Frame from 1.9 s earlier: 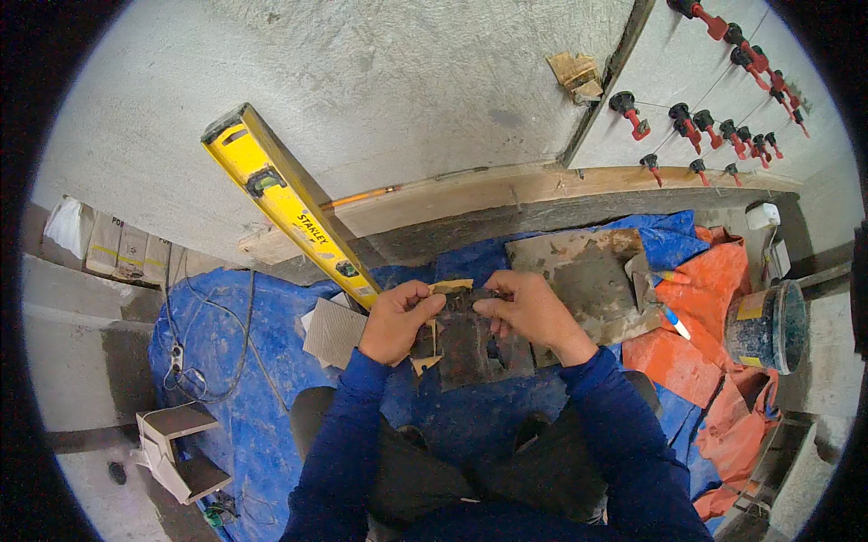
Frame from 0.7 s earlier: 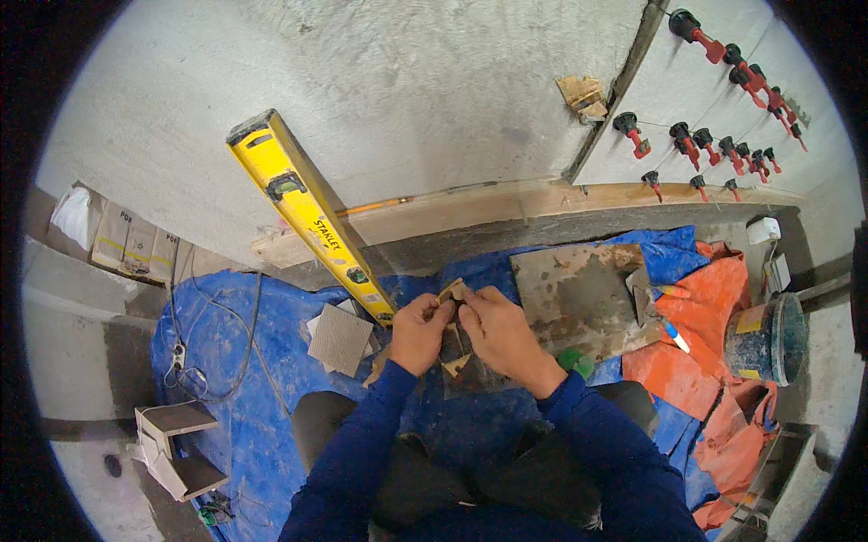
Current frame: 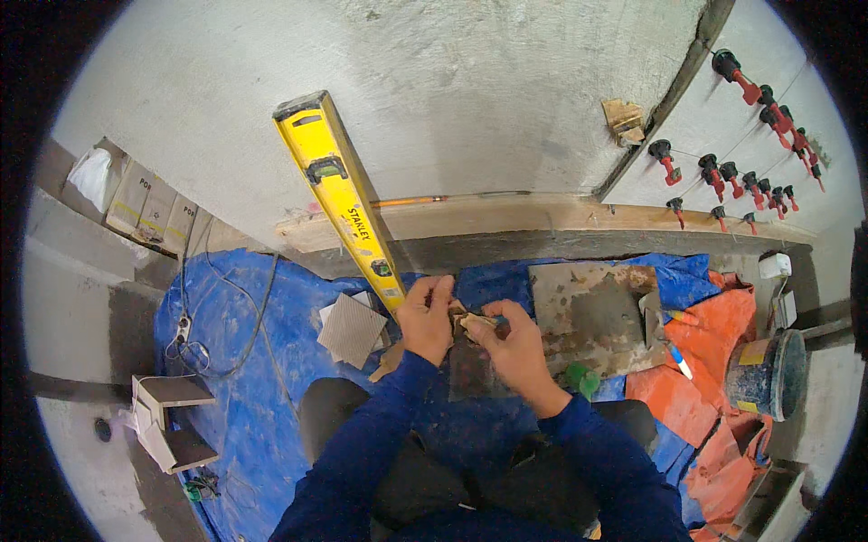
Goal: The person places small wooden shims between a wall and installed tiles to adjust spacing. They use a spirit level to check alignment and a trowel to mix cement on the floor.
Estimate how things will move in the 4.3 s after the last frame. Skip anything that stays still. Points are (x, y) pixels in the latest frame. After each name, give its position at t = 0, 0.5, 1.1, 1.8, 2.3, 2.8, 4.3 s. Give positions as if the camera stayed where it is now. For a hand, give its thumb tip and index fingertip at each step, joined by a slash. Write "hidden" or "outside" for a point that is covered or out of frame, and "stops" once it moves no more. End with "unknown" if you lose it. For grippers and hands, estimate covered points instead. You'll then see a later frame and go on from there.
folded cardboard shim: (469, 318) (491, 294) (497, 292) (493, 281) (486, 289) (484, 292) (454, 287)
left hand: (447, 279)/(445, 285) (469, 298)/(471, 283) (484, 315)/(481, 277) (450, 287)/(447, 276) (468, 300)/(466, 290) (467, 299)/(466, 296) (451, 297)/(443, 292)
right hand: (477, 319)/(487, 310) (503, 297)/(514, 291) (522, 284)/(523, 283) (523, 288)/(534, 284) (499, 297)/(506, 286) (492, 299)/(501, 294) (469, 317)/(468, 306)

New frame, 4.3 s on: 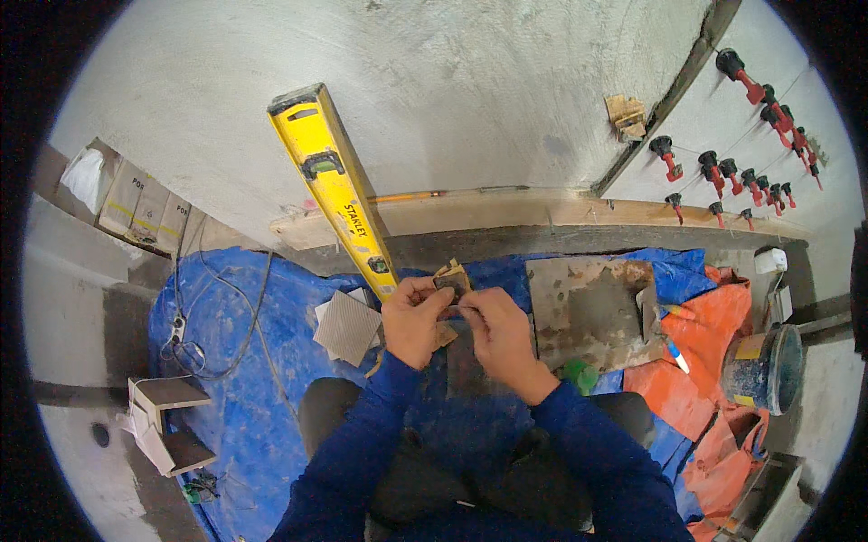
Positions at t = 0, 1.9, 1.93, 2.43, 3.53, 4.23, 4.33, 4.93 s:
folded cardboard shim: (452, 283) (477, 313) (477, 311) (483, 289) (526, 215) outside outside (371, 362)
left hand: (449, 293)/(441, 289) (465, 320)/(470, 304) (468, 318)/(471, 299) (479, 309)/(476, 283) (526, 225)/(522, 214) outside outside (361, 361)/(368, 348)
right hand: (467, 313)/(467, 302) (480, 325)/(482, 297) (481, 321)/(485, 293) (490, 299)/(501, 276) (556, 231)/(560, 217) (609, 217)/(611, 215) (530, 276)/(535, 270) (452, 398)/(457, 396)

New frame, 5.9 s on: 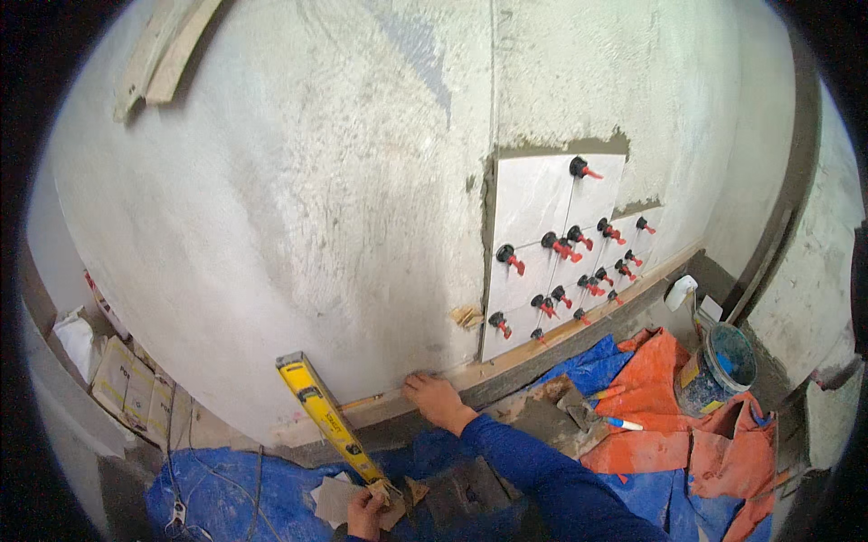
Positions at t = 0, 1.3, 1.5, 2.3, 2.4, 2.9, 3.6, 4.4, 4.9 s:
folded cardboard shim: (382, 493) (390, 425) (398, 330) (452, 178) (451, 177) (454, 175) (465, 174) stops
thin metal nail: hidden (479, 186) (472, 185) (461, 190) stops
left hand: (377, 495)/(380, 493) (388, 430)/(386, 421) (395, 339)/(386, 333) (447, 186)/(434, 176) (446, 184)/(435, 175) (451, 182)/(435, 172) (455, 176)/(448, 166) (442, 192)/(454, 174) (444, 182)/(457, 171)
right hand: (419, 400)/(406, 389) (462, 211)/(459, 200) (470, 200)/(473, 187) (459, 202)/(477, 192) (458, 201)/(478, 193) (456, 197)/(472, 197) (451, 199)/(449, 201) (457, 192)/(457, 193) (451, 189)/(448, 196)

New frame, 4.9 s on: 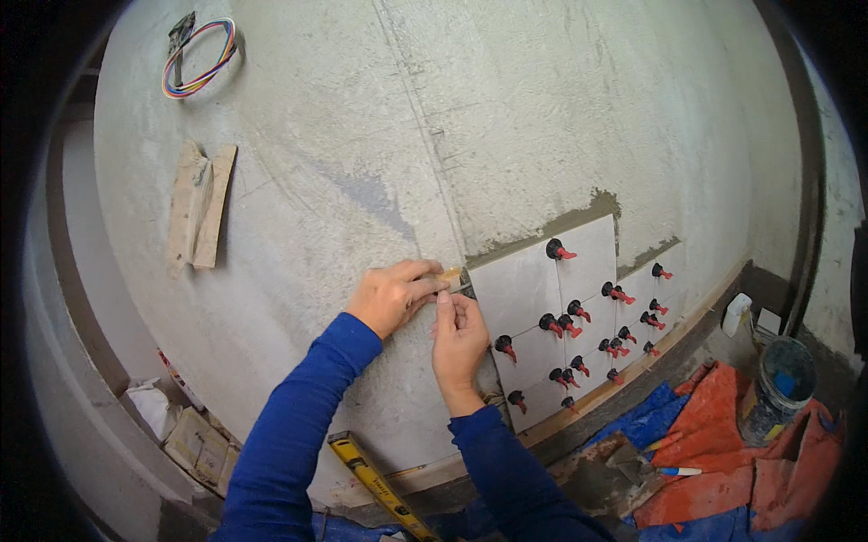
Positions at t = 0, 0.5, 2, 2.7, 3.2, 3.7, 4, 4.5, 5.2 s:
right hand: (445, 297)/(446, 301) (447, 289)/(439, 297) (449, 292)/(440, 301) (457, 290)/(445, 302) (461, 287)/(448, 302) (460, 289)/(448, 305) (462, 289)/(448, 306) (460, 285)/(446, 304) (469, 297)/(452, 316)

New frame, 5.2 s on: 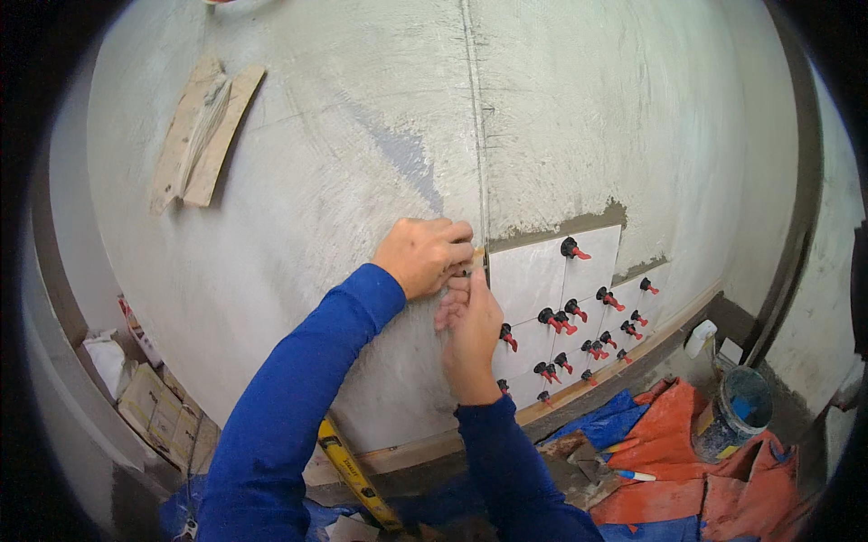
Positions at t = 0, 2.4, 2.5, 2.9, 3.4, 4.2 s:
yellow Stanley spirit level: (353, 474) (353, 474) (353, 474) (345, 462) (532, 405) (560, 280)
right hand: (479, 280)/(459, 297) (589, 519)/(593, 513) (563, 497)/(568, 489) (367, 500)/(379, 490) (490, 477)/(498, 464) (547, 334)/(560, 331)

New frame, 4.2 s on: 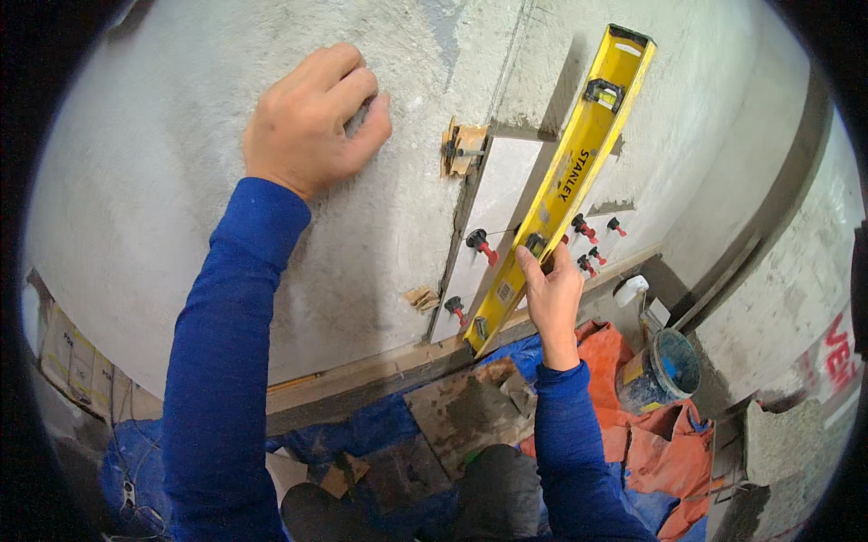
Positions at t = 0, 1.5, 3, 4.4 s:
yellow Stanley spirit level: (563, 192) (550, 169) (552, 172) (550, 165)
left hand: (378, 95)/(361, 96) (226, 230)/(233, 229) (193, 275)/(196, 253) (210, 277)/(207, 255)
right hand: (523, 251)/(535, 251) (516, 235)/(537, 233) (526, 247)/(542, 236) (527, 242)/(541, 228)

